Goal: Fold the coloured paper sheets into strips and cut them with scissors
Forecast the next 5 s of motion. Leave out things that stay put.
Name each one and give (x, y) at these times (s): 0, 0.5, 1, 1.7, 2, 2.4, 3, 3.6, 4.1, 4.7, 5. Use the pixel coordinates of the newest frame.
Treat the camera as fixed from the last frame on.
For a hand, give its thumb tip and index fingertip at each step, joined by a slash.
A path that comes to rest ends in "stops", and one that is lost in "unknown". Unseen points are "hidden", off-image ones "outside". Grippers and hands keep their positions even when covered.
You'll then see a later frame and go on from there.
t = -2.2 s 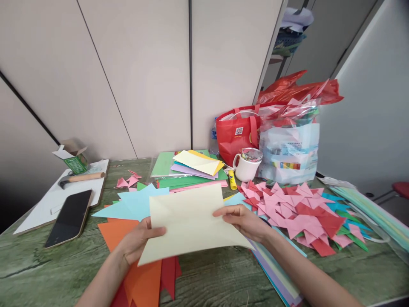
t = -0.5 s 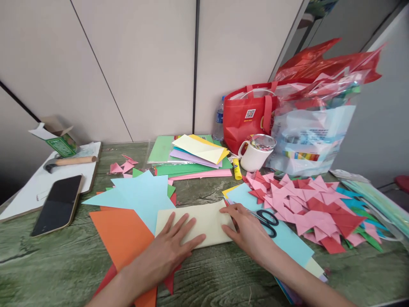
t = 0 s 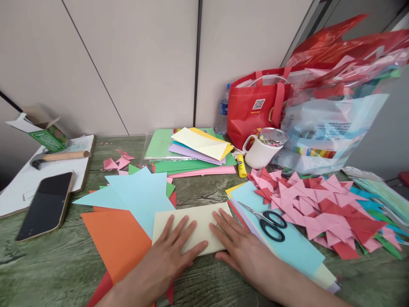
left hand: (181, 252)/(210, 243) (174, 255)/(209, 243) (178, 265)/(209, 243) (181, 261)/(211, 245) (179, 268)/(210, 243) (175, 276)/(210, 246) (173, 271)/(210, 248) (168, 272)/(210, 250) (168, 271)/(210, 250) (171, 272)/(209, 250) (174, 271)/(208, 251)
right hand: (215, 253)/(209, 228) (218, 254)/(208, 229) (217, 249)/(212, 222) (218, 246)/(212, 218) (220, 245)/(212, 218) (220, 247)/(212, 219) (224, 254)/(212, 219) (226, 256)/(213, 220) (225, 255)/(212, 220) (225, 255)/(212, 221) (227, 248)/(214, 223)

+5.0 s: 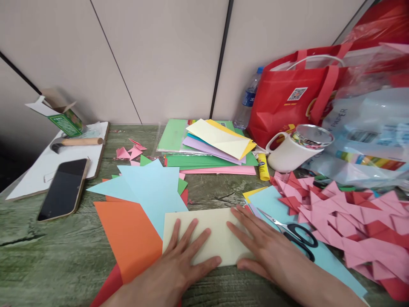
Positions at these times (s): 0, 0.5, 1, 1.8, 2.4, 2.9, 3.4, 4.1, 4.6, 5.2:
left hand: (182, 271)/(221, 260) (187, 276)/(221, 258) (183, 277)/(221, 258) (187, 275)/(228, 265) (182, 270)/(228, 264) (184, 265)/(227, 264) (185, 265)/(227, 260) (196, 295)/(228, 261) (190, 293)/(227, 260) (198, 296)/(228, 255)
right hand: (240, 255)/(228, 227) (240, 259)/(226, 229) (237, 275)/(223, 229) (236, 245)/(224, 221) (239, 229)/(234, 211) (239, 221)/(233, 207) (238, 214)/(237, 208) (238, 214)/(237, 208) (239, 213)/(239, 209) (234, 255)/(215, 236)

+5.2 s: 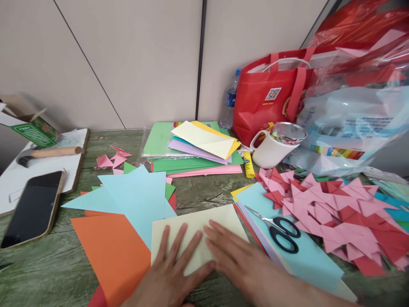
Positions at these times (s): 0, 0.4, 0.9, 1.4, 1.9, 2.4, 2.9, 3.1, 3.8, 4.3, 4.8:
pale yellow paper sheet: (197, 239) (197, 238) (203, 240) (200, 245) (194, 247) (194, 245) (195, 245) (195, 244) (196, 241) stops
left hand: outside/(218, 260) outside/(217, 264) (169, 240)/(183, 231) (167, 229)/(156, 237) (143, 234)/(141, 229) (147, 230)/(145, 227) (148, 230)/(146, 227) (147, 227)/(144, 227) (152, 224)/(142, 220) stops
right hand: (225, 259)/(204, 242) (233, 235)/(222, 226) (223, 221)/(220, 210) (225, 225)/(235, 224) (236, 222)/(229, 214) (230, 221)/(228, 216) (231, 221)/(229, 215) (232, 220)/(229, 215) (241, 213)/(236, 215) (241, 210)/(235, 213) (243, 210)/(235, 211)

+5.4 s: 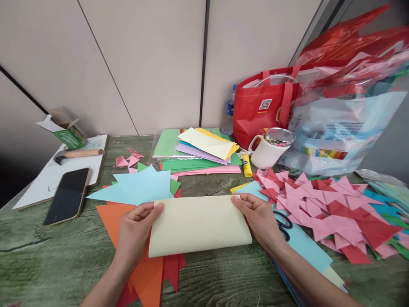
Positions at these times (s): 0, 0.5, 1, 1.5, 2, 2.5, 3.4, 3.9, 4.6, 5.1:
pale yellow paper sheet: (199, 224) (192, 228) (190, 229) (189, 228) (190, 229) (188, 228) (192, 229) (193, 229) (190, 233) (187, 227)
left hand: (165, 205)/(160, 207) (164, 209)/(153, 219) (159, 217)/(149, 226) (154, 220)/(161, 213) (174, 230)/(189, 220) (188, 258)/(189, 223) (189, 266)/(190, 219) (185, 260)/(191, 223) (155, 274)/(175, 247) (144, 209)/(147, 198)
right hand: (233, 198)/(231, 200) (223, 204)/(225, 208) (222, 208)/(220, 212) (217, 210)/(212, 212) (202, 220)/(206, 211) (191, 254)/(192, 251) (227, 253)/(232, 262) (232, 255)/(237, 264) (240, 257)/(240, 259) (229, 250)/(221, 253)

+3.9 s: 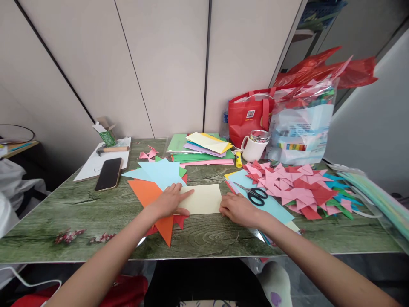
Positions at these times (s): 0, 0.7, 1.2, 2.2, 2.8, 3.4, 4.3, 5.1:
pale yellow paper sheet: (195, 200) (193, 201) (191, 197) (208, 141) stops
light blue paper sheet: (164, 174) (164, 174) (164, 174) (164, 174) (164, 176) (179, 163) (199, 189) (189, 197)
left hand: (189, 214)/(194, 192) (169, 218)/(182, 202) (162, 180)/(163, 175) (158, 179)/(154, 172) (160, 180)/(156, 173) (163, 168)/(159, 160) (183, 179)/(185, 174) (181, 177)/(184, 175)
right hand: (221, 208)/(225, 217) (226, 211)/(227, 214) (219, 205)/(213, 209) (197, 158)/(190, 158) (175, 166)/(174, 158) (183, 156)/(187, 155) (217, 159)/(215, 162) (214, 194)/(204, 191)

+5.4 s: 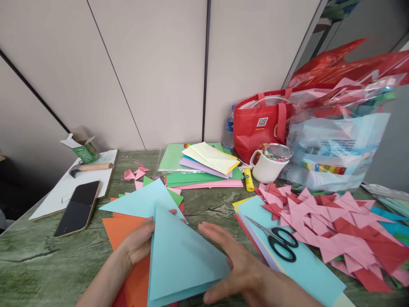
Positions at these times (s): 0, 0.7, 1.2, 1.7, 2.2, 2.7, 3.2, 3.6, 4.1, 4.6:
light blue paper sheet: (184, 257) (190, 235) (192, 212) (195, 213) (201, 228) (204, 228) (206, 235) stops
left hand: (174, 221)/(179, 213) (169, 225)/(173, 213) (165, 231)/(172, 215) (171, 225)/(155, 187) (178, 223)/(162, 190) (177, 223)/(169, 199) (179, 221)/(171, 207) (177, 219)/(171, 213) (174, 218)/(172, 215) (171, 219)/(171, 218)
right hand: (222, 284)/(202, 298) (232, 230)/(214, 221) (225, 226)/(225, 236) (226, 221)/(229, 230) (229, 222)/(234, 221) (232, 216)/(237, 198) (231, 216)/(233, 206) (231, 215)/(233, 209) stops

